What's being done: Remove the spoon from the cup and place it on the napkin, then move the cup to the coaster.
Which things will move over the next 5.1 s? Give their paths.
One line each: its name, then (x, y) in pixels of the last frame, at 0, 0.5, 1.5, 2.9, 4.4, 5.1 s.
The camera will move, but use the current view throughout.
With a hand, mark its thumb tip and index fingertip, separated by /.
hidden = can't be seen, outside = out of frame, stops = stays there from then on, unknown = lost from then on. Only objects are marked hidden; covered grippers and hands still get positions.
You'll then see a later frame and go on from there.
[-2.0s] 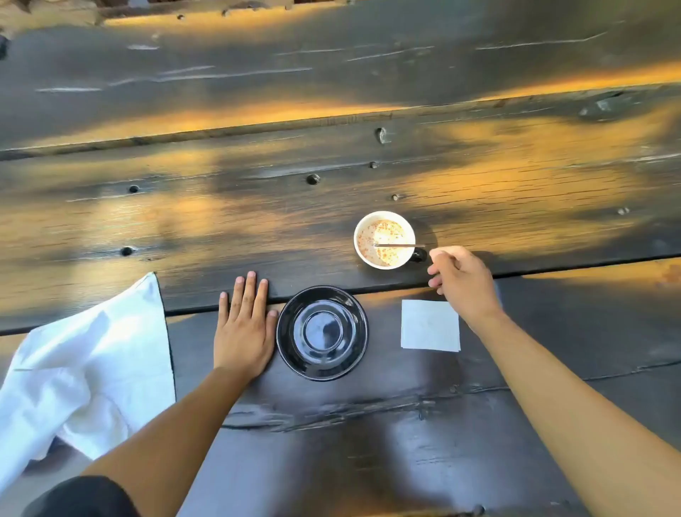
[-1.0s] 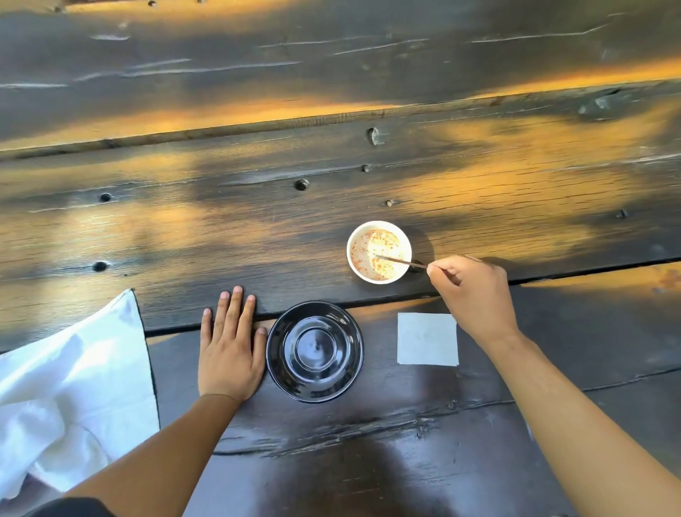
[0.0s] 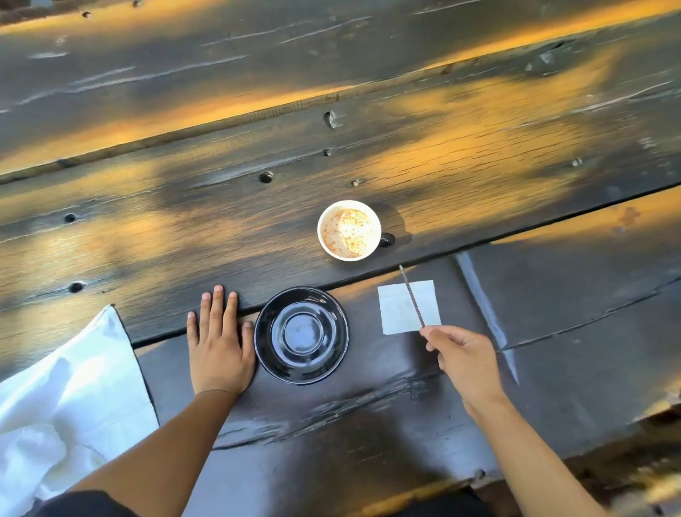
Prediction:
thin brown stirrer spoon: (413, 298) (414, 330) (413, 342) stops
black coffee cup with white interior: (349, 230) (349, 230) (349, 230) (349, 231) (297, 330) (297, 330)
right hand: (426, 330)/(422, 331) (428, 358)/(423, 370) (423, 292)/(413, 298) (381, 235)/(386, 253) (332, 319)/(349, 333) (338, 318)/(345, 335)

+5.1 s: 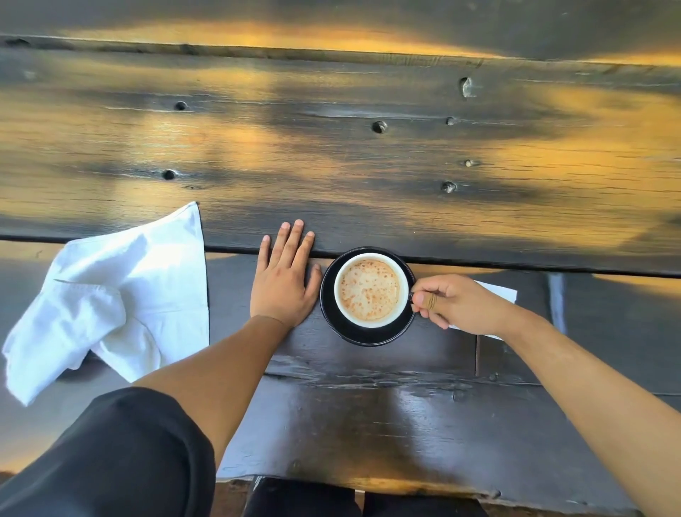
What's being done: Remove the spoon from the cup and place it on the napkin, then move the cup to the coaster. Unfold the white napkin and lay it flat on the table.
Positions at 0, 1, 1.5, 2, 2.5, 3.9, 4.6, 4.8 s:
large white cloth napkin: (120, 302) (120, 302) (120, 302) (120, 302) (120, 302) (126, 312) (116, 282) (98, 258)
left hand: (313, 263)/(305, 232) (314, 264)/(305, 232) (313, 264)/(305, 233) (308, 276)/(300, 242) (280, 396)/(283, 368) (9, 401)/outside (7, 323)/(3, 317) outside
right hand: (413, 293)/(417, 313) (416, 296)/(420, 315) (416, 295)/(411, 293) (425, 336)/(414, 318) (386, 405)/(390, 369) (193, 389)/(185, 413) (170, 332)/(167, 337) (178, 241)/(181, 244)

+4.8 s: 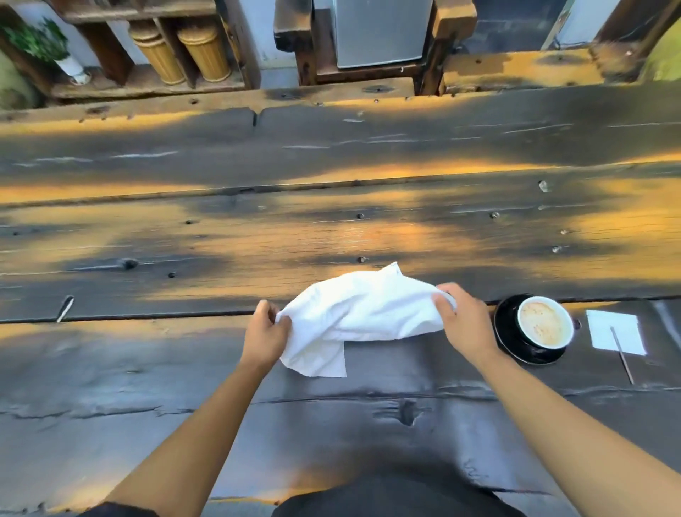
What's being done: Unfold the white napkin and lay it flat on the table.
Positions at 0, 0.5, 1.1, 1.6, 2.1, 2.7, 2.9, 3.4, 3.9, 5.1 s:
large white cloth napkin: (356, 312) (364, 186) (364, 285) (369, 341) (369, 340) (368, 334) (369, 332) (369, 333) (372, 336) (372, 338)
left hand: (278, 319)/(274, 317) (287, 154)/(292, 157) (274, 340)/(286, 336) (270, 433)/(281, 428) (286, 317)/(286, 305) (299, 284)/(294, 276) (288, 279)/(285, 260) (295, 295)/(290, 276) (297, 296)/(288, 274) (299, 291)/(290, 271)
right hand: (438, 290)/(435, 292) (468, 122)/(457, 117) (453, 342)/(448, 339) (468, 416)/(452, 415) (393, 329)/(389, 317) (326, 297)/(326, 277) (325, 298)/(326, 277) (305, 293)/(308, 272) (372, 290)/(379, 265) (412, 290)/(420, 273)

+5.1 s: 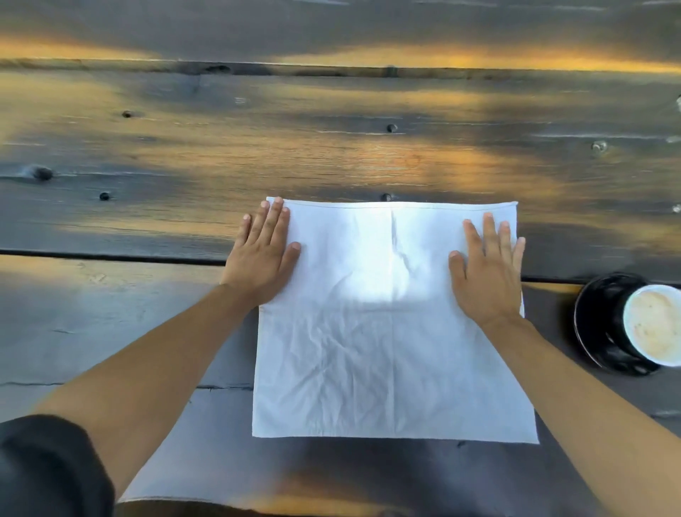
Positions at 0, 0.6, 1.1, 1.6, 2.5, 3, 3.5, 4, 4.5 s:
left hand: (293, 241)/(280, 207) (289, 313)/(275, 273) (288, 311)/(277, 273) (288, 312)/(278, 274) (282, 374)/(270, 334) (284, 375)/(271, 333) (283, 374)/(271, 333) (275, 341)/(272, 332) (276, 226)/(268, 213)
right hand: (460, 253)/(472, 227) (364, 304)/(367, 270) (348, 307)/(357, 275) (461, 302)/(469, 271) (387, 360)/(395, 321) (332, 367)/(338, 327) (453, 364)/(459, 325) (489, 334)/(488, 318) (508, 221)/(522, 195)

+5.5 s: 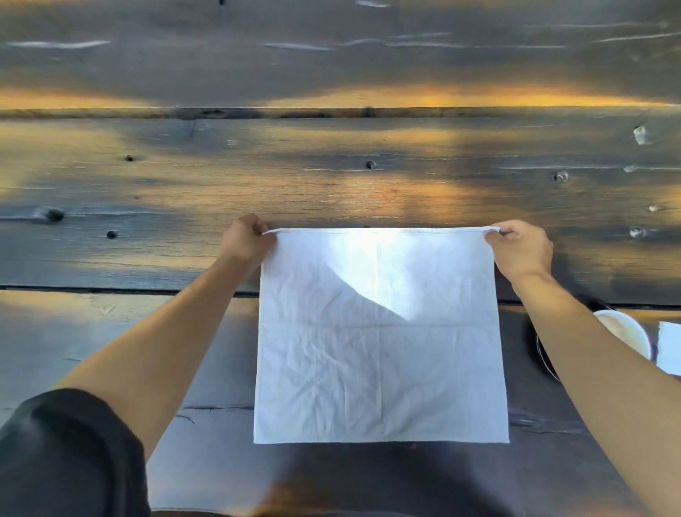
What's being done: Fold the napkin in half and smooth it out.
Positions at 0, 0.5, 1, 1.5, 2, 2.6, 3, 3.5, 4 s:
large white cloth napkin: (380, 329) (371, 290) (373, 322) (371, 331) (375, 330) (372, 328) (374, 332) (380, 332) (381, 330)
left hand: (268, 237)/(267, 235) (235, 198)/(242, 199) (230, 321)/(221, 309) (249, 368)/(243, 363) (250, 387)/(247, 368) (255, 384)/(252, 369) (274, 321)/(263, 291) (275, 312)/(265, 279) (277, 310)/(264, 276)
right hand: (492, 232)/(487, 230) (509, 193)/(498, 199) (516, 324)/(519, 314) (499, 371)/(498, 369) (500, 379)/(503, 372) (494, 379)/(505, 356) (370, 314)/(376, 290) (279, 309)/(289, 278) (434, 301)/(452, 268)

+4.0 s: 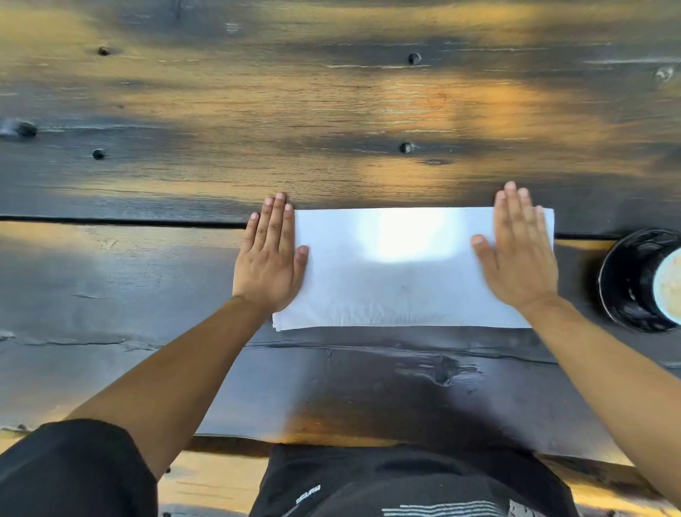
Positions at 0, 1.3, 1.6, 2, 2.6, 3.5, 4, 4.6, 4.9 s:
large white cloth napkin: (415, 268) (409, 269) (414, 272) (407, 271) (409, 272) (407, 269) (403, 273) (393, 273) (395, 267)
left hand: (299, 245)/(282, 205) (299, 243)/(283, 205) (296, 289)/(284, 251) (297, 300)/(281, 261) (298, 300)/(282, 260) (299, 298)/(281, 260) (344, 313)/(348, 289) (495, 286)/(515, 270) (508, 256)/(536, 249)
right hand: (481, 235)/(506, 196) (488, 236)/(512, 201) (341, 267)/(346, 229) (381, 283)/(400, 242) (378, 275)/(399, 236) (481, 282)/(506, 243) (529, 314)/(553, 300) (523, 337)/(514, 340) (513, 333)/(519, 340)

